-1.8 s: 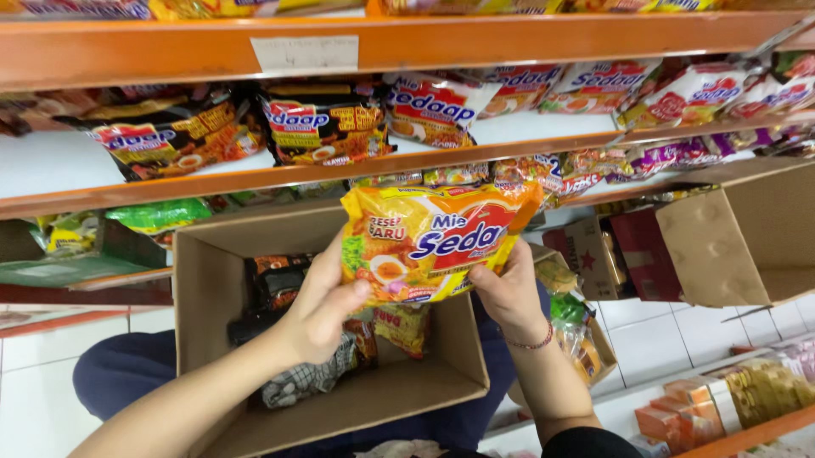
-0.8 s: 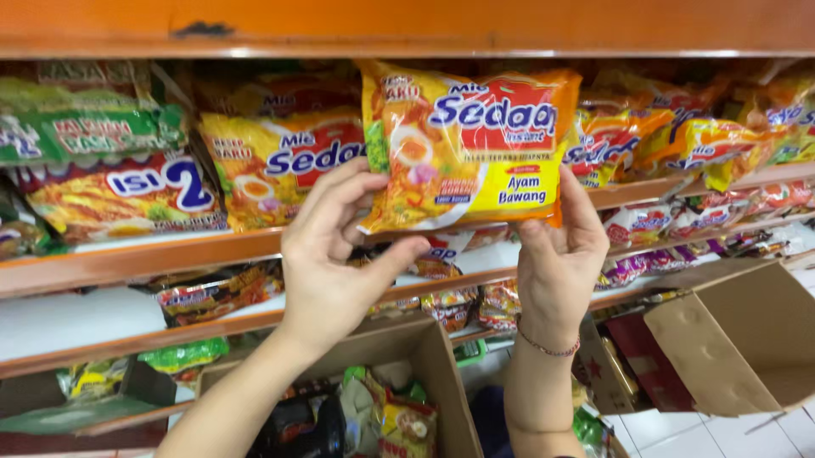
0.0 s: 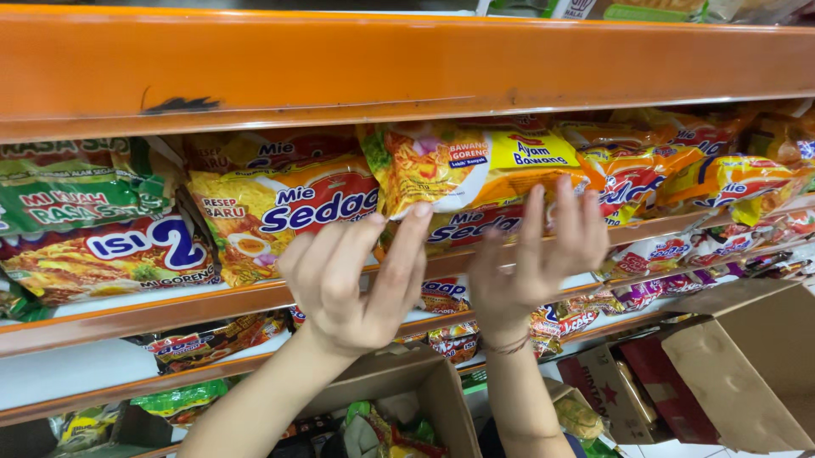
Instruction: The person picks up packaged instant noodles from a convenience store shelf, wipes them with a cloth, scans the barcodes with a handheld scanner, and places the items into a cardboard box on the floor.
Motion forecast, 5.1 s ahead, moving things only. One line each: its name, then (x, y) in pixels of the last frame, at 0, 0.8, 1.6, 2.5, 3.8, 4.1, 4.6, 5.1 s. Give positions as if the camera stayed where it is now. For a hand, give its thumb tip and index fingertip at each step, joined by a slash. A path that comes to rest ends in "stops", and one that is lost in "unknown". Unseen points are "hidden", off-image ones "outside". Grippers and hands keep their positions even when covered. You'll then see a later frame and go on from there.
left hand: (404, 235)/(415, 216) (461, 269)/(442, 195) (355, 434)/(349, 416) outside outside outside outside (312, 450)/(290, 391)
right hand: (498, 222)/(536, 189) (429, 237)/(476, 181) (389, 407)/(382, 395) (394, 425)/(391, 422) (377, 447)/(370, 439) outside/(372, 445) outside (380, 405)/(379, 384)

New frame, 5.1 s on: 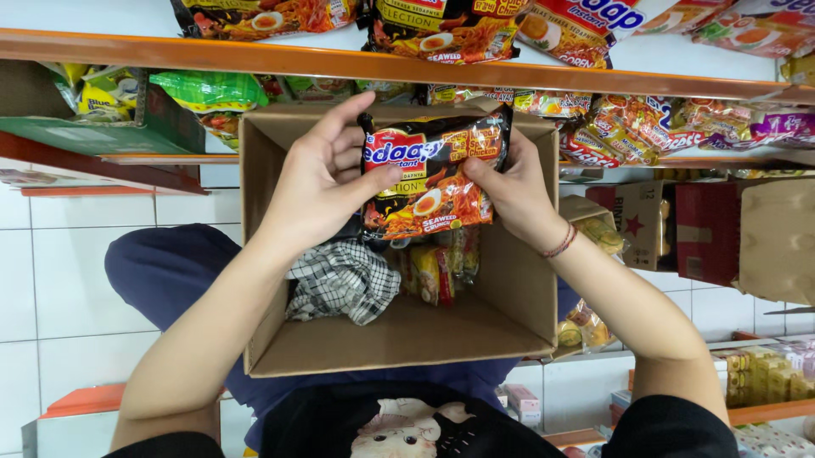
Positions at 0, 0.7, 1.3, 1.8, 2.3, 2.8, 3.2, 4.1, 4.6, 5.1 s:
black Mie Sedaap noodle packet: (430, 176) (420, 167) (428, 148) (307, 16) outside outside outside outside outside outside
left hand: (394, 175)/(375, 98) (337, 120)/(358, 119) (370, 157)/(361, 107) (264, 66)/(227, 25) (227, 32)/outside (243, 37)/outside (232, 32)/outside (143, 11)/outside (131, 14)/outside (121, 10)/outside
right hand: (466, 159)/(467, 138) (518, 127)/(485, 88) (451, 183)/(463, 139) (358, 63)/outside (351, 39)/outside (349, 53)/(319, 22) (342, 43)/(311, 14) (269, 35)/(222, 1) (228, 21)/outside (217, 16)/outside

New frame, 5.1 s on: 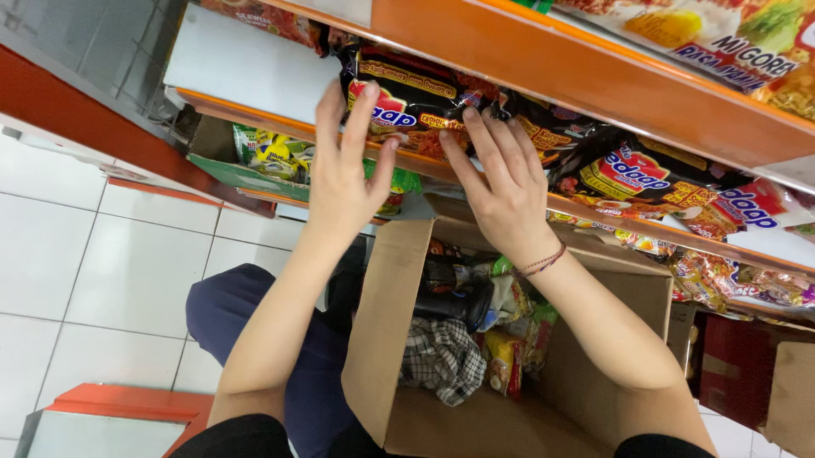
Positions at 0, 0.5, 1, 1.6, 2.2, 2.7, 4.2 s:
black Mie Sedaap noodle packet: (414, 104) (415, 112) (528, 178) stops
black Mie Sedaap noodle packet: (443, 267) (443, 267) (443, 267) hidden hidden (428, 258) (678, 328)
pale green cloth: (507, 302) (507, 302) (507, 302) (507, 302) (507, 302) (507, 302) (519, 323)
left hand: (391, 138)/(373, 89) (394, 147)/(384, 100) (421, 192)/(426, 143) (531, 333)/(554, 313) (419, 284)/(414, 264) (437, 302)/(435, 284) (531, 334)/(546, 331)
right hand: (469, 162)/(447, 130) (473, 168)/(446, 137) (487, 205)/(472, 186) (582, 341)/(563, 314) (585, 356)/(556, 330) (587, 350)/(555, 320) (679, 353)/(715, 340)

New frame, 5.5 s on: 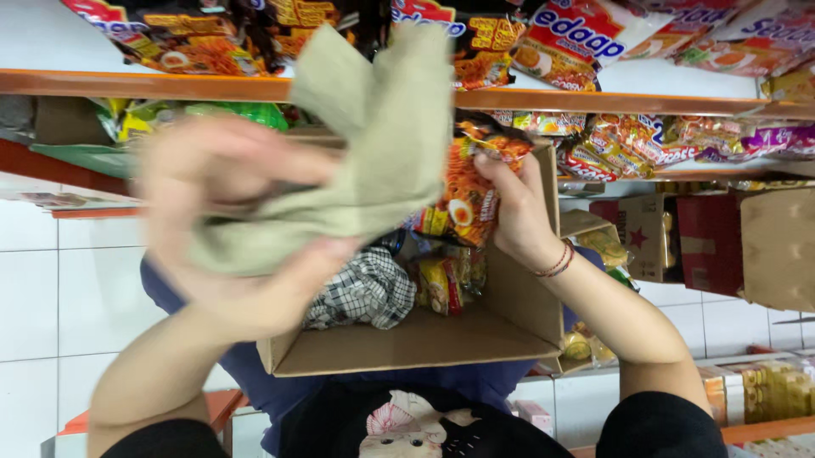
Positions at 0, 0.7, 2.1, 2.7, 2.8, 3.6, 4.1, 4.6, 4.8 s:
black Mie Sedaap noodle packet: (471, 181) (468, 169) (535, 136) (476, 172) (482, 173) (461, 148) (488, 186) (497, 144) (514, 129)
pale green cloth: (357, 159) (424, 112) (391, 157) (384, 185) (396, 187) (457, 166) (462, 153) (475, 173) (448, 204)
left hand: (351, 229)/(307, 168) (454, 186)/(448, 106) (394, 175)/(388, 150) (409, 235)/(405, 165) (408, 232)/(419, 185) (471, 212)/(509, 175) (483, 234)/(519, 181) (462, 248)/(515, 194) (457, 259)/(479, 234)
right hand: (482, 159)/(475, 143) (515, 144)/(460, 128) (627, 138)/(585, 99) (530, 121)/(506, 88) (552, 115)/(489, 109) (536, 170)/(485, 146) (545, 148)/(476, 130) (572, 132)/(512, 104) (598, 118)/(535, 96)

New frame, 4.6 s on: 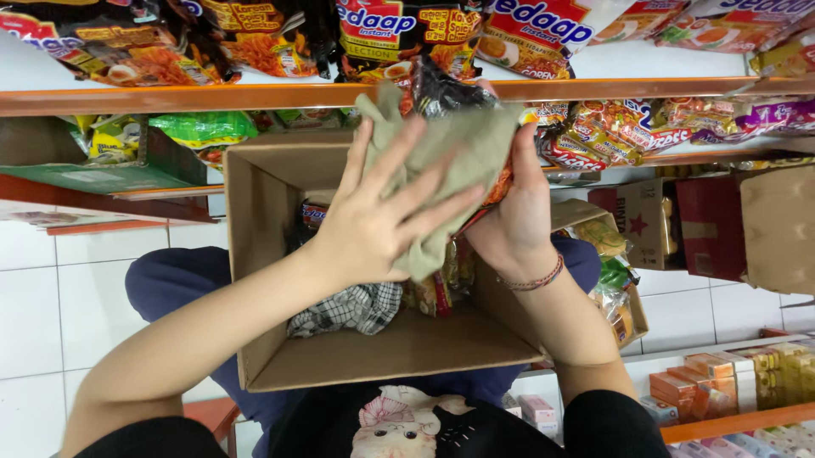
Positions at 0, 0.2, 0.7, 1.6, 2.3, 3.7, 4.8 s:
black Mie Sedaap noodle packet: (461, 140) (477, 124) (562, 186) (502, 209) hidden (463, 173) (508, 168)
pale green cloth: (439, 172) (418, 204) (435, 239) (424, 238) stops
black and white checkered cloth: (346, 309) (346, 309) (346, 309) (347, 305) (407, 195) (338, 219) (457, 267)
left hand: (431, 249)/(477, 192) (425, 261)/(446, 234) (420, 258)/(446, 237) (369, 296)/(390, 294) (435, 248)/(454, 178) (376, 285)/(366, 241) (477, 297)/(513, 265)
right hand: (535, 124)/(475, 98) (562, 108)/(497, 88) (640, 172)/(604, 146) (539, 202)/(523, 182) (496, 199)/(471, 166) (503, 196)/(472, 151) (579, 222)/(499, 179)

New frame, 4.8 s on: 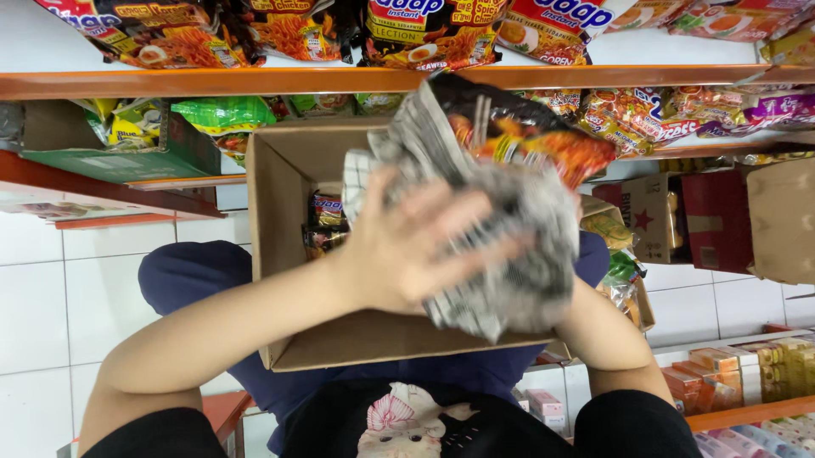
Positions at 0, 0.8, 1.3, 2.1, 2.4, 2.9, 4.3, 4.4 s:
black Mie Sedaap noodle packet: (516, 146) (578, 223) (461, 207) (446, 201) (493, 161) (520, 153) (566, 90) (560, 96)
black and white checkered cloth: (471, 229) (400, 194) (358, 290) stops
black handheld barcode scanner: hidden hidden hidden hidden hidden (394, 222) (438, 237) (444, 240)
left hand: (488, 265)/(524, 230) (401, 235)/(394, 184) (403, 240)/(412, 214) (396, 201)/(402, 154) (400, 215)/(408, 214) (384, 237)/(383, 226) (442, 324)/(458, 250) (449, 318)/(463, 242)
right hand: (586, 196)/(506, 159) (549, 275)/(517, 175) (464, 274)/(456, 177) (504, 225)/(478, 188) (535, 191)/(525, 165) (553, 194)/(552, 167) (586, 156)/(538, 120) (572, 159)/(526, 129)

